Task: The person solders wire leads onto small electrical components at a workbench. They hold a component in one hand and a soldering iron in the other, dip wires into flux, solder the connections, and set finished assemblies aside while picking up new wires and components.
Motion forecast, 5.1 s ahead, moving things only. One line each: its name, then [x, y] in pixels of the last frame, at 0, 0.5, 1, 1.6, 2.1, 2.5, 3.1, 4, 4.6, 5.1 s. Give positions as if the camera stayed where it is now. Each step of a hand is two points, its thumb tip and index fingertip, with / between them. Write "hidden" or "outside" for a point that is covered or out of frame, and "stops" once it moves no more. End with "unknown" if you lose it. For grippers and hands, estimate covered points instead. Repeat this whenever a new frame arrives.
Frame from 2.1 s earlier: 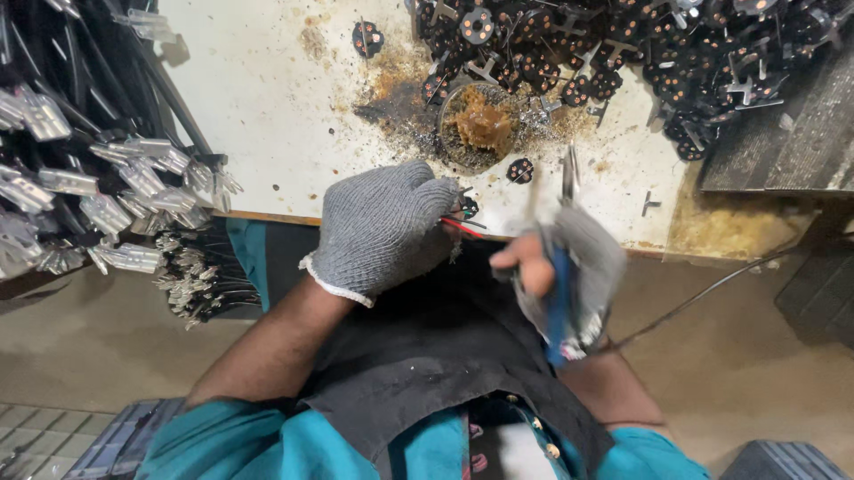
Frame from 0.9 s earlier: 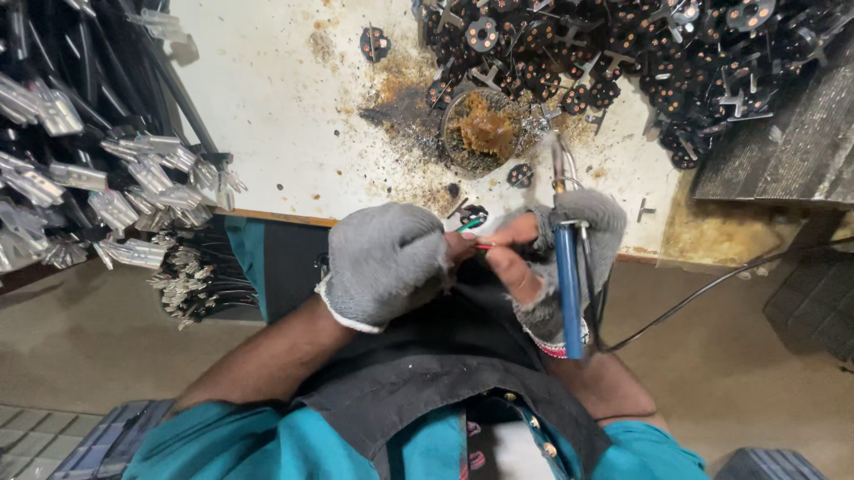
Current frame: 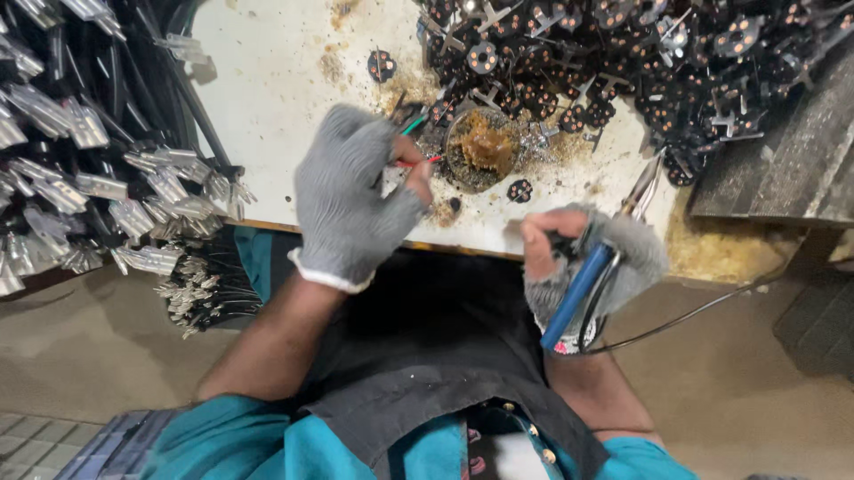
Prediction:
blue-handled soldering iron: [603, 253] [588, 261] [562, 268] [518, 253] [519, 250] [519, 243] [520, 305] [509, 301] stops
black cable with red and green leads: [411, 147] [425, 150] [429, 249] [437, 235] [448, 226] [449, 221] [457, 224] stops
small round black connector: [435, 112] [453, 111] [461, 223] [461, 225] [458, 221] [459, 217] [463, 223] [467, 216] stops
left hand: [425, 180]/[409, 171] [444, 174]/[425, 166] [439, 284]/[420, 272] [445, 260]/[437, 239] [447, 251]/[436, 239] [449, 228]/[441, 219] [451, 237]/[444, 220] [459, 239]/[453, 213] stops
right hand: [528, 231]/[540, 231] [515, 230]/[523, 228] [478, 253]/[500, 221] [479, 236]/[477, 220] [471, 243]/[471, 217] [467, 235]/[472, 211] [494, 289]/[495, 275] [484, 281]/[493, 292] [485, 299]/[481, 285] [486, 297]/[482, 279]

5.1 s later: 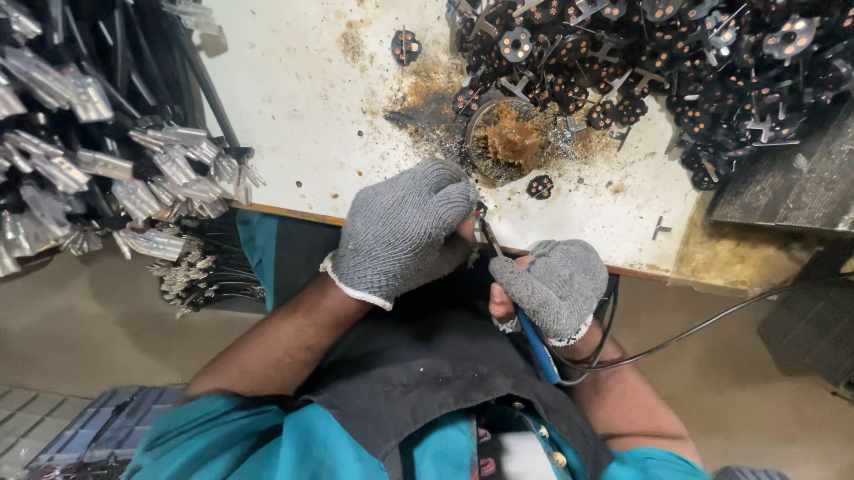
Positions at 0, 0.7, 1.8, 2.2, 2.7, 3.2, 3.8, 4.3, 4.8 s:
blue-handled soldering iron: [518, 300] [577, 237] [540, 250] [560, 252] [569, 252] [516, 242] [533, 242] stops
black cable with red and green leads: [474, 216] [473, 210] [473, 212] [464, 213] [442, 231] hidden hidden hidden hidden
small round black connector: [480, 209] [480, 204] [480, 206] [479, 207] [503, 216] hidden hidden hidden hidden
small round black connector: [540, 187] hidden [507, 193] [505, 200] [498, 195] [492, 199] [484, 205] stops
left hand: [470, 236]/[468, 204] [468, 207]/[466, 200] [462, 213]/[457, 207] [461, 219]/[455, 206] [408, 253]/[419, 220] [679, 169]/[730, 126] [92, 38]/[59, 37] outside unknown
right hand: [490, 290]/[489, 272] [530, 209]/[531, 205] [501, 203]/[502, 208] [496, 233]/[503, 195] [511, 226]/[514, 192] [508, 207]/[496, 198] [475, 217]/[496, 203] [476, 215]/[496, 199] [490, 215]/[503, 191]

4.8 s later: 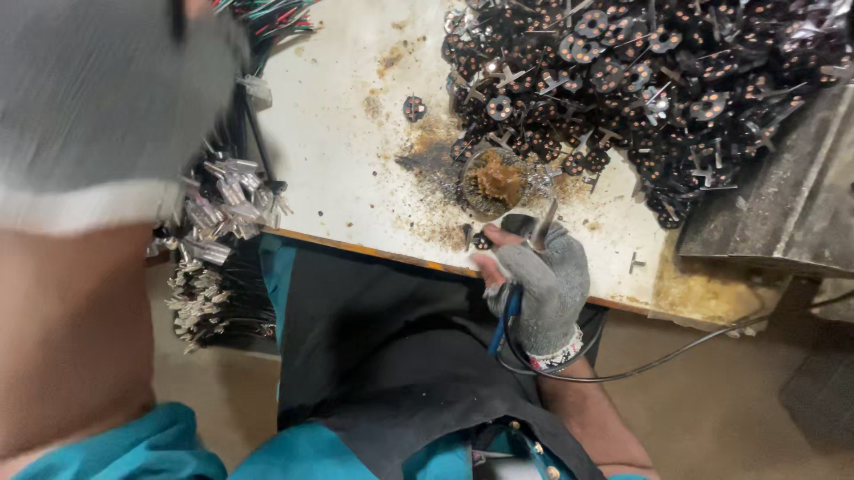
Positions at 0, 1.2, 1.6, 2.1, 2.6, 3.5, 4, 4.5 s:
blue-handled soldering iron: [522, 277] [559, 329] [572, 318] [570, 320] [563, 315] [525, 289] [533, 286] [537, 326]
black cable with red and green leads: hidden [477, 313] [467, 313] [468, 300] [464, 296] [442, 205] [448, 249] [465, 262]
right hand: [487, 255]/[498, 233] [493, 313]/[486, 300] [493, 318]/[503, 308] [497, 303]/[502, 298] [489, 302]/[494, 300] [491, 262]/[497, 266] [479, 278]/[499, 253] [501, 332]/[519, 290]

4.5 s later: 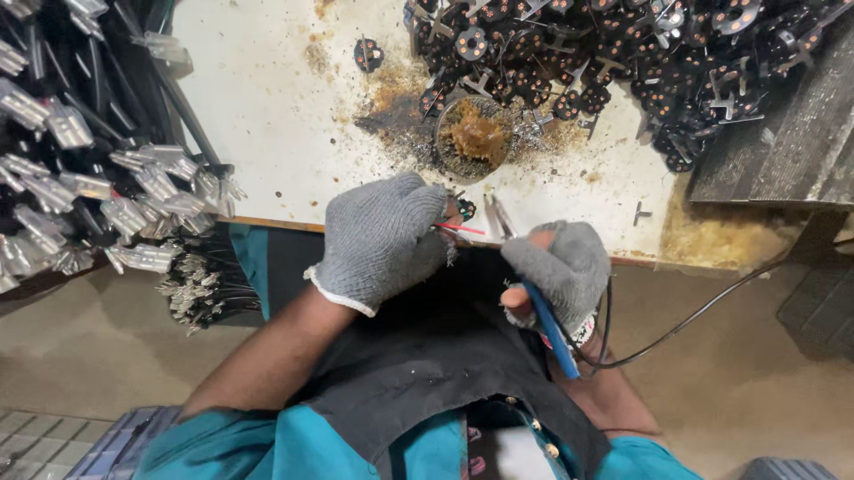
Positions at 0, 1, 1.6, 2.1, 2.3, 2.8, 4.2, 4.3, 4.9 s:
blue-handled soldering iron: [532, 287] [513, 297] [518, 300] [516, 298] [523, 299] [553, 242] [562, 237] [561, 238] [560, 246]
small round black connector: [464, 209] [468, 215] [470, 212] [470, 210] [470, 210] [469, 207] [472, 191] stops
left hand: [447, 233]/[446, 219] [455, 240]/[444, 222] [456, 240]/[444, 223] [455, 238]/[446, 222] [453, 234]/[444, 220] [456, 227]/[448, 215] [460, 238]/[454, 229] [457, 242]/[452, 233] [461, 255]/[450, 238]
right hand: [494, 297]/[510, 249] [486, 277]/[500, 297] [488, 286]/[490, 277] [486, 276]/[495, 287] [494, 279]/[497, 265] [516, 222]/[534, 208] [486, 236]/[500, 229] [488, 238]/[498, 232] [490, 259]/[540, 223]

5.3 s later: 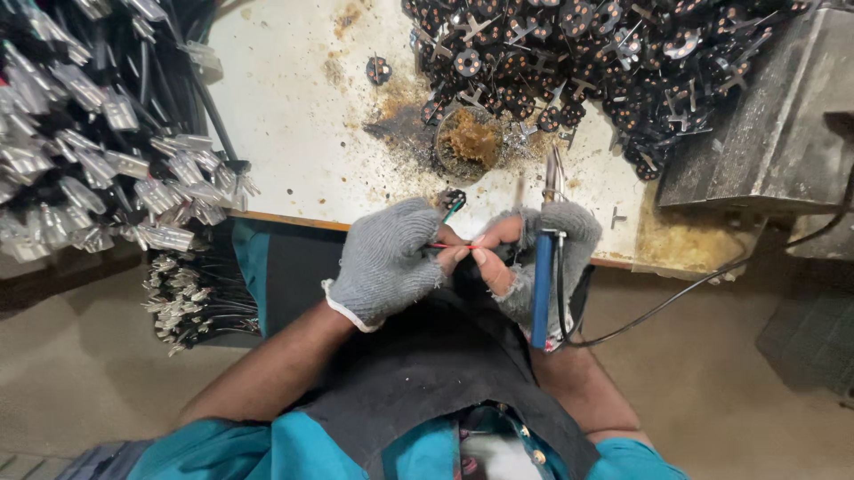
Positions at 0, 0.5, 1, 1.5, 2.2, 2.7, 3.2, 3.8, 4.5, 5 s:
blue-handled soldering iron: [546, 245] [556, 223] [557, 237] [555, 231] [514, 251] [507, 246] [504, 247] [501, 247] [511, 304] [495, 310]
small round black connector: [454, 199] [428, 103] [422, 106] [408, 132] [466, 233] [456, 218] [456, 218] [454, 217] [457, 223] [460, 223]
black cable with red and green leads: [446, 241] [412, 144] [416, 160] [416, 204] [447, 248] [440, 229] [444, 227] [446, 222] [449, 225] [454, 228]
left hand: [460, 259]/[448, 247] [432, 163]/[416, 155] [437, 173]/[419, 169] [423, 204]/[405, 201] [445, 285]/[434, 271] [442, 239]/[430, 226] [447, 233]/[436, 221] [446, 228]/[435, 220] [449, 232]/[438, 228] [453, 235]/[442, 229]
right hand: [476, 259]/[493, 250] [502, 204]/[541, 194] [493, 213]/[507, 216] [495, 210]/[505, 212] [468, 240]/[468, 223] [458, 229]/[468, 207] [462, 234]/[464, 207] [461, 230]/[460, 205] [485, 288]/[489, 274] [474, 291]/[487, 313]

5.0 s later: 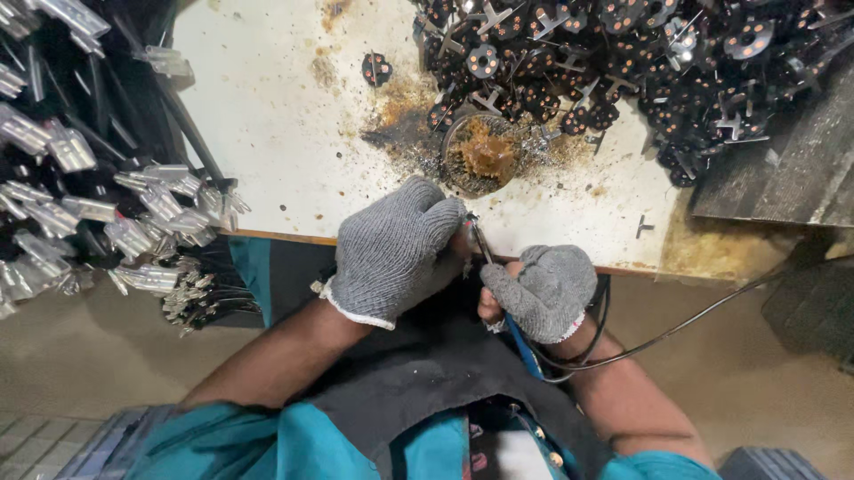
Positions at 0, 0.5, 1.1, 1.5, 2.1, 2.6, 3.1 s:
blue-handled soldering iron: [504, 300] [524, 301] [516, 305] [524, 303] [612, 117] [555, 231] [521, 242]
left hand: [462, 232]/[450, 226] [463, 233]/[451, 221] [462, 233]/[453, 221] [459, 230]/[450, 220] [465, 211]/[459, 203] stops
right hand: [482, 280]/[496, 302] [499, 288]/[499, 270] [493, 290]/[486, 272] [498, 285]/[506, 264] [557, 103]/[617, 75] [512, 199]/[521, 198] [504, 216]/[509, 203]

